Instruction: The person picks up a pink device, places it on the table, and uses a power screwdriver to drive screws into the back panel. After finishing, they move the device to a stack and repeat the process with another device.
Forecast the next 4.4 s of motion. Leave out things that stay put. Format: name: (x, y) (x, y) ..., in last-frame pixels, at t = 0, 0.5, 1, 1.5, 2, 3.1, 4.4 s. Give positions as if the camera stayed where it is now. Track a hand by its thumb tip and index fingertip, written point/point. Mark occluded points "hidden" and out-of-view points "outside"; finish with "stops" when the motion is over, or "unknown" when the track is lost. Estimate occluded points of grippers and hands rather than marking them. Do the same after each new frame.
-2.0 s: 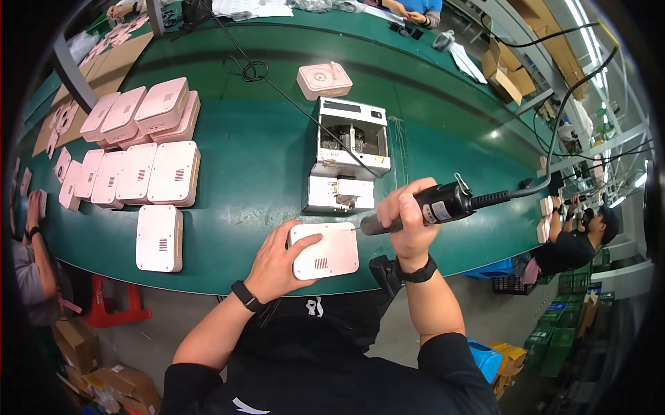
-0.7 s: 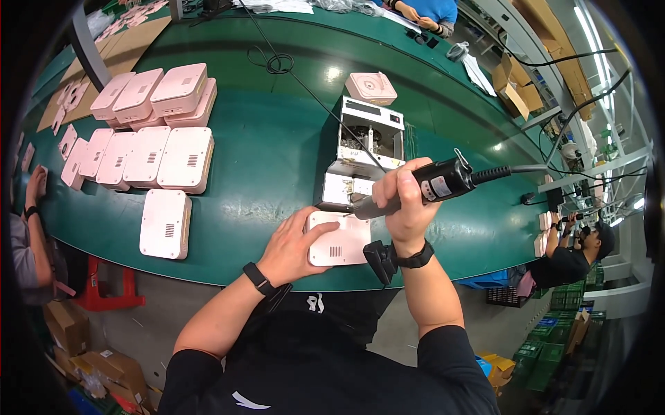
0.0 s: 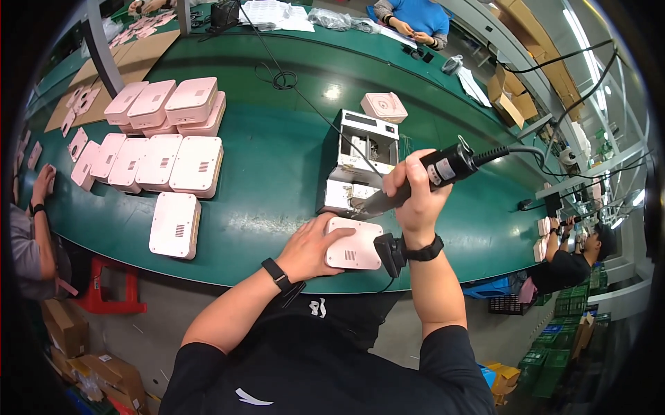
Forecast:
black power screwdriver: (428, 176) (407, 197) (397, 200) (427, 177) (433, 236) (431, 179) (422, 245)
pink device: (353, 244) (349, 241) (348, 242) (322, 239) hidden (313, 239) (315, 243)
left hand: (341, 268)/(353, 231) (342, 268)/(354, 232) (343, 267)/(355, 233) (312, 265)/(321, 227) unknown
right hand: (412, 162)/(410, 162) (381, 184)/(386, 182) (373, 191)/(381, 187) (413, 165)/(414, 163) (414, 227)/(415, 217) (417, 164)/(416, 161) (392, 235)/(397, 223)

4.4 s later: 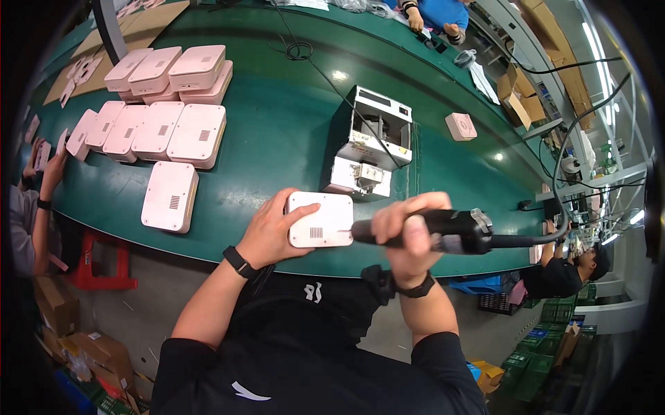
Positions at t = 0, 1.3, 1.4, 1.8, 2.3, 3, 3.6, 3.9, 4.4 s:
black power screwdriver: (434, 230) (393, 249) (389, 255) (387, 240) (454, 249) (447, 256) (460, 236) (475, 195) (450, 162)
pink device: (320, 220) (334, 216) (334, 215) (333, 213) (293, 213) (365, 62) stops
pink device: (169, 196) (169, 196) (169, 196) (169, 196) (169, 196) (169, 196) (299, 230) (335, 229) (332, 227)
left hand: (308, 245)/(319, 206) (328, 243)/(343, 210) (329, 243)/(343, 210) (331, 244)/(344, 208) (257, 221)/(268, 211) (255, 177)/(238, 140) (281, 263)/(290, 218) (316, 260)/(330, 214) (313, 255)/(328, 214)
right hand: (404, 218)/(409, 205) (355, 249)/(368, 225) (348, 254)/(365, 231) (348, 235)/(362, 217) (446, 234)/(451, 231) (433, 239)/(441, 240) (453, 221)/(455, 217) (458, 173)/(461, 168) (432, 143)/(431, 145)

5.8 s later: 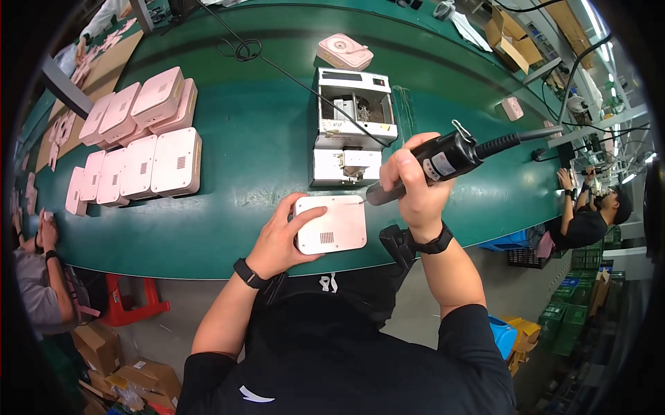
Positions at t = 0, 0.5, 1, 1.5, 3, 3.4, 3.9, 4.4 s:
black power screwdriver: (431, 166) (431, 126) (420, 152) (418, 153) (381, 166) (380, 166) (447, 138) (436, 198)
pink device: (330, 224) (338, 217) (338, 218) (338, 219) (342, 219) (342, 218) (303, 219) (304, 217)
left hand: (319, 251)/(325, 209) (328, 244)/(333, 203) (327, 247)/(334, 205) (329, 245)/(334, 205) (339, 244)/(342, 207) (340, 244)/(343, 205) (297, 249)/(292, 209) (299, 247)/(293, 205)
right hand: (408, 153)/(413, 147) (402, 112)/(402, 115) (385, 140)/(390, 134) (392, 140)/(395, 134) (338, 164)/(351, 149) (334, 165)/(347, 149) (418, 117)/(420, 111) (406, 181)/(409, 168)

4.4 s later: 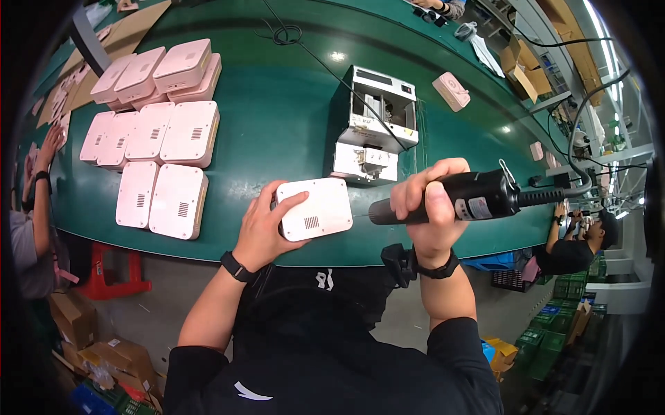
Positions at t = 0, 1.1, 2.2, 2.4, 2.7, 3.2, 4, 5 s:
black power screwdriver: (455, 200) (465, 161) (461, 152) (462, 176) (449, 225) (438, 223) (462, 236) (465, 250)
pink device: (315, 209) (332, 212) (338, 208) stops
left hand: (304, 238)/(305, 196) (318, 239)/(328, 198) (324, 236)/(334, 194) stops
right hand: (431, 181)/(434, 170) (447, 141)/(449, 133) (448, 133)/(446, 125) (451, 157)/(447, 148) (444, 219)/(438, 199) (431, 217)/(427, 198) (485, 230)/(473, 213) (481, 238)/(472, 222)

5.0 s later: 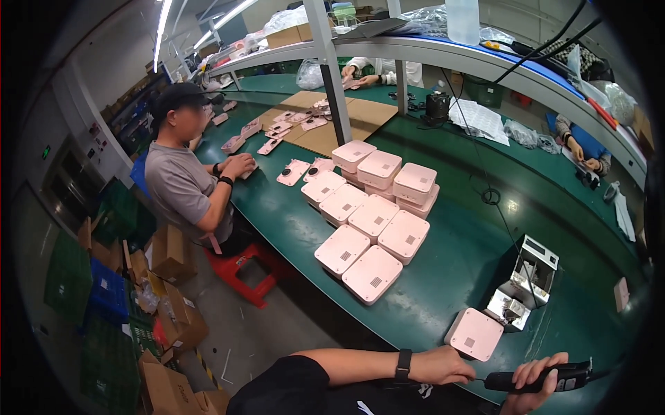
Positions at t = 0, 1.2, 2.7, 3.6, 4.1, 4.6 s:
black power screwdriver: (542, 379) (532, 379) (564, 309) (510, 356) (547, 349) (545, 386)
pink device: (474, 334) (478, 335) (481, 337) (483, 333) (475, 333) (464, 301)
left hand: (466, 381)/(473, 376) (453, 363)/(479, 324) (459, 357)/(484, 331) (464, 357)/(487, 331) (451, 356)/(472, 327) (430, 285)/(443, 301)
right hand: (556, 371)/(555, 360) (523, 372)/(534, 359) (557, 295)/(559, 290) (489, 352)/(505, 342) (551, 340)/(550, 331) (549, 369)/(551, 369)

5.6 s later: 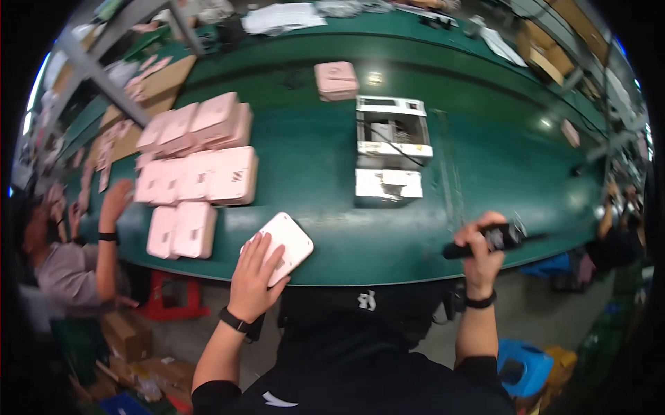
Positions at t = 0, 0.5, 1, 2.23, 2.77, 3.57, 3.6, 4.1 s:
black power screwdriver: (488, 240) (462, 149) (471, 182) (450, 175) (430, 167) (459, 173) (459, 177) (427, 186)
pink device: (279, 248) (369, 247) (370, 240) (372, 235) (374, 235) (389, 237) stops
left hand: (286, 278)/(281, 245) (356, 274)/(363, 229) (360, 267)/(365, 223) (365, 262)/(369, 217) (364, 263)/(370, 219) (380, 262)/(386, 219) stops
right hand: (479, 229)/(484, 220) (446, 130)/(448, 129) (447, 166)/(449, 161) (425, 159)/(427, 152) (403, 164)/(408, 158) (427, 159)/(427, 153) (427, 162)/(428, 156) (393, 182)/(402, 169)

